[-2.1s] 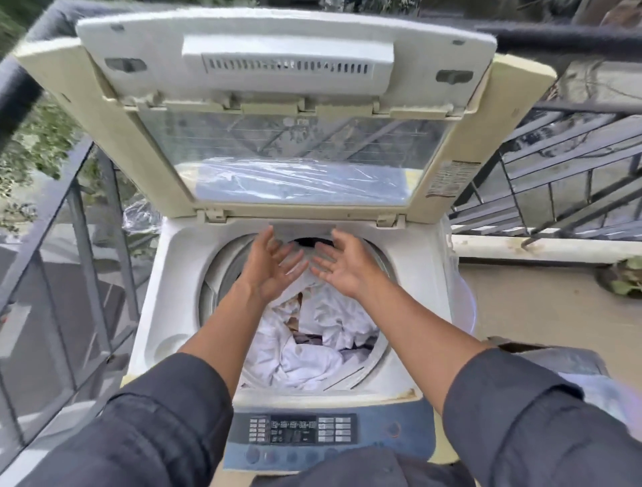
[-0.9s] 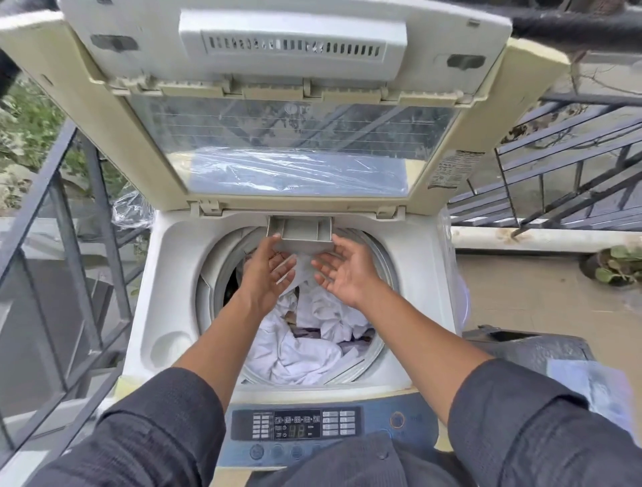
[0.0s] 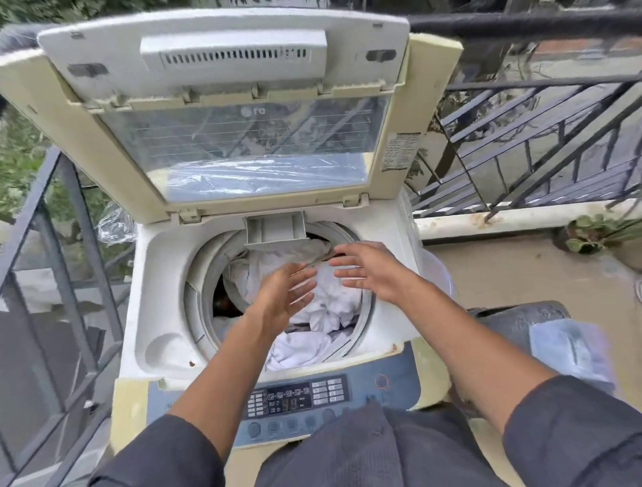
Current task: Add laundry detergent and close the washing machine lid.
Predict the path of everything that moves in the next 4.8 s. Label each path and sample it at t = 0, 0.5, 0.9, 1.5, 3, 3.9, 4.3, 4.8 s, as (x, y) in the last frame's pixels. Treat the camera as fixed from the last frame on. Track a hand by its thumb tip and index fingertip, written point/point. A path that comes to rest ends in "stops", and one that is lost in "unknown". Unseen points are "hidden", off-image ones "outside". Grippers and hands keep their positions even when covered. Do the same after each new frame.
clear plastic detergent tub: (572, 351) (572, 351) (572, 351) (550, 348) (480, 223) (261, 282) (258, 287) (258, 290)
small green scoop: hidden hidden hidden (592, 347) (566, 228) (265, 291) (259, 295) (265, 292)
left hand: (300, 266)/(310, 266) (437, 245)/(444, 245) (587, 279)/(587, 280) (610, 327)/(575, 315) (537, 200)/(522, 202) (254, 314)/(219, 285) (248, 315)/(215, 290) (246, 307)/(214, 284)
right hand: (340, 248)/(334, 253) (480, 231)/(471, 234) (619, 302)/(615, 294) (571, 353)/(623, 361) (559, 267)/(590, 197) (289, 312)/(289, 312) (267, 311)/(274, 306) (281, 293)/(287, 287)

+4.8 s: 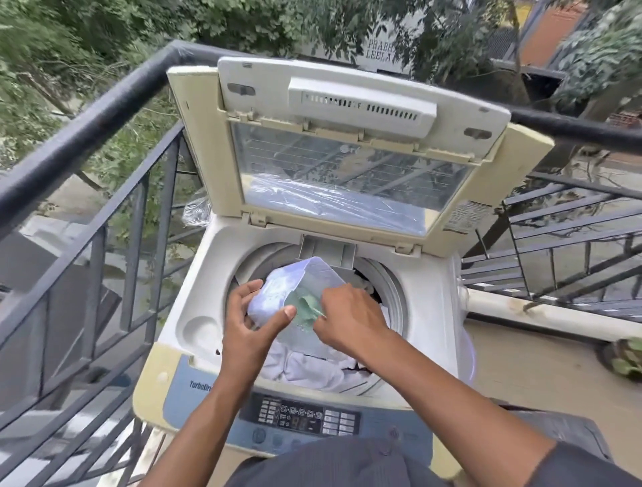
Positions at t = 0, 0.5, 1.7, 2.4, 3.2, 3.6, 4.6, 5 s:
clear plastic detergent tub: (296, 303) (300, 309) (296, 307) (296, 300) (295, 270) (286, 273) (290, 276) (293, 276)
small green scoop: (308, 307) (323, 310) (306, 314) (305, 319) (336, 251) (329, 242) (339, 250) (349, 248)
left hand: (296, 314)/(268, 285) (288, 313)/(261, 282) (280, 307)/(247, 284) (272, 300)/(239, 280) (272, 267)/(243, 262) (264, 274)/(239, 265) (271, 279)/(238, 269) (272, 278)/(241, 267)
right hand: (322, 312)/(328, 309) (342, 309)/(352, 319) (326, 319)/(329, 329) (329, 314)/(326, 320) (362, 263)/(359, 261) (350, 251)/(347, 250) (355, 253)/(351, 257) (363, 257)/(358, 251)

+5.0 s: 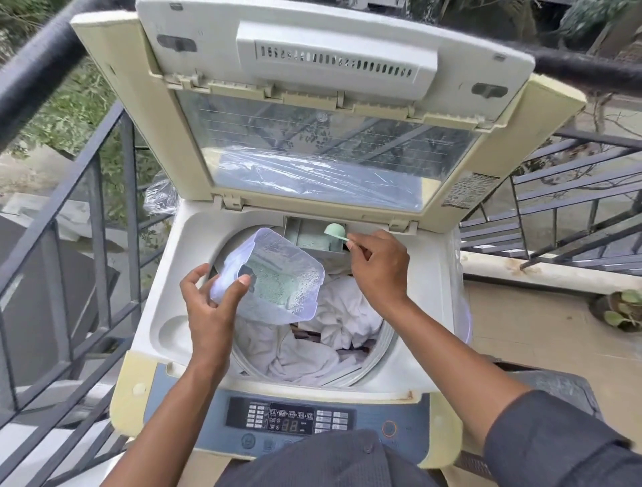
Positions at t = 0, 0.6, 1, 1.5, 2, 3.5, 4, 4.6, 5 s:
clear plastic detergent tub: (271, 277) (266, 286) (271, 289) (273, 287) (269, 277) (262, 285) (278, 295) (304, 286) (415, 277)
small green scoop: (337, 233) (280, 274) (285, 291) (280, 305) (303, 260) (337, 235) (270, 300) (318, 320) (441, 319)
left hand: (248, 279)/(215, 264) (247, 289)/(217, 266) (262, 300)/(221, 265) (266, 307)/(225, 267) (252, 278)/(213, 260) (245, 286)/(206, 269) (240, 302)/(242, 290) (262, 309)/(269, 286) (388, 298)/(399, 294)
right hand: (353, 242)/(347, 235) (303, 276)/(298, 270) (314, 321)/(308, 322) (293, 298)/(289, 304) (335, 267)/(330, 265) (355, 247)/(349, 237) (292, 288)/(287, 290) (368, 302)/(366, 290) (501, 318)/(486, 296)

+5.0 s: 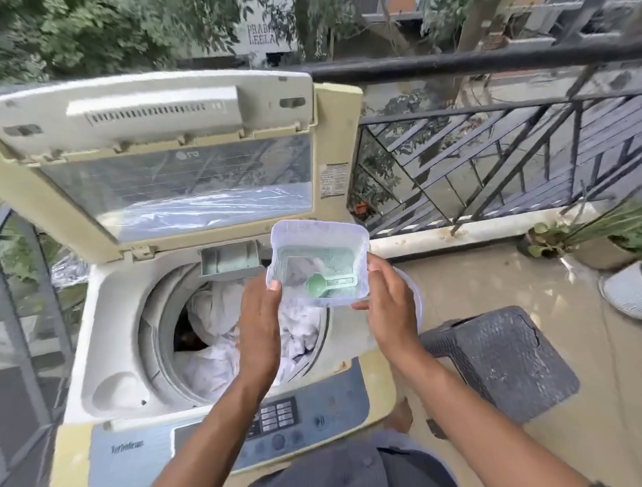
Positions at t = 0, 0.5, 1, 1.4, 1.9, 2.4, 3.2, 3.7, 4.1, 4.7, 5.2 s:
clear plastic detergent tub: (319, 263) (463, 263) (538, 330) (528, 353) (520, 354) stops
small green scoop: (325, 284) (480, 284) (554, 337) (541, 358) (530, 354) hidden hidden hidden hidden hidden hidden
left hand: (270, 280)/(283, 275) (455, 268)/(442, 248) (550, 339)/(536, 310) (541, 360)/(526, 335) (525, 354)/(512, 331) (483, 319)/(477, 310) (229, 296)/(226, 286) (213, 291)/(219, 290) (215, 277)/(224, 280) (211, 259)/(220, 264) (211, 252)/(222, 261)
right hand: (375, 268)/(357, 254) (532, 276)/(511, 281) (577, 339)/(580, 340) (550, 368)/(564, 365) (554, 375)/(557, 372) (536, 337)/(535, 328) (295, 282)/(289, 280) (253, 282)/(250, 286) (249, 270)/(251, 271) (247, 253)/(246, 259) (245, 247)/(248, 254)

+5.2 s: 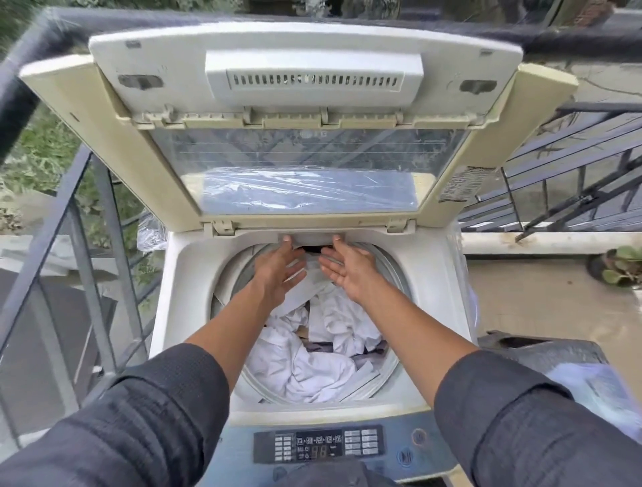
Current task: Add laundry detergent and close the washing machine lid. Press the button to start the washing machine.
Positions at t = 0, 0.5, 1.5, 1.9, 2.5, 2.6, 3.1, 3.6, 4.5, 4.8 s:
washing machine lid with glass window: (307, 154) (307, 154) (308, 165) (303, 215) (313, 299) (312, 303) (309, 323) (307, 348) stops
left hand: (292, 238)/(300, 247) (299, 236)/(300, 233) (318, 103)/(267, 119) (311, 319)/(279, 300) (302, 427)/(291, 416) (290, 434)/(289, 417) (297, 456)/(297, 401) (324, 460)/(356, 465) (352, 447)/(373, 463) (341, 428)/(371, 454)
right hand: (329, 238)/(330, 246) (321, 229)/(325, 227) (345, 98)/(370, 98) (351, 303)/(364, 273) (389, 441)/(348, 418) (380, 445)/(345, 419) (359, 457)/(340, 402) (411, 483)/(399, 448) outside/(436, 463) outside/(432, 457)

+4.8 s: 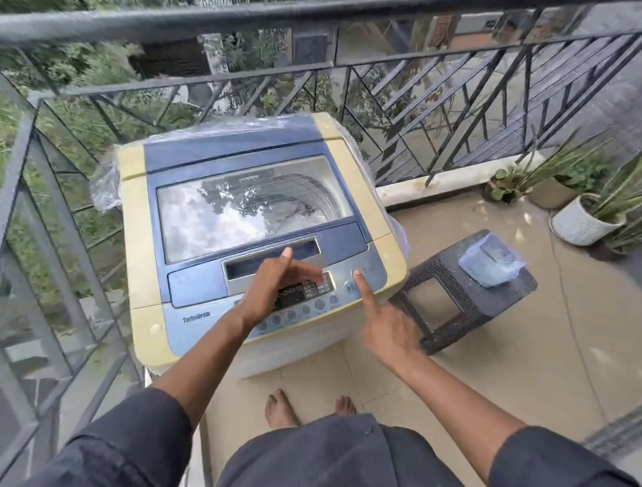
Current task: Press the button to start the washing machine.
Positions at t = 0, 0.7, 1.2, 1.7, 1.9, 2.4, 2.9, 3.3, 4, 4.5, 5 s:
left hand: (290, 246)/(320, 275) (286, 245)/(319, 272) (281, 248)/(315, 268) (284, 248)/(315, 272) (279, 249)/(311, 272) stops
right hand: (373, 325)/(362, 269) (363, 320)/(363, 267) (347, 328)/(335, 280) (324, 341)/(300, 300) (314, 347)/(286, 308) (310, 351)/(278, 311) (314, 351)/(279, 311) (317, 347)/(289, 302) (353, 328)/(345, 280) (365, 335)/(356, 281) (366, 332)/(356, 280)

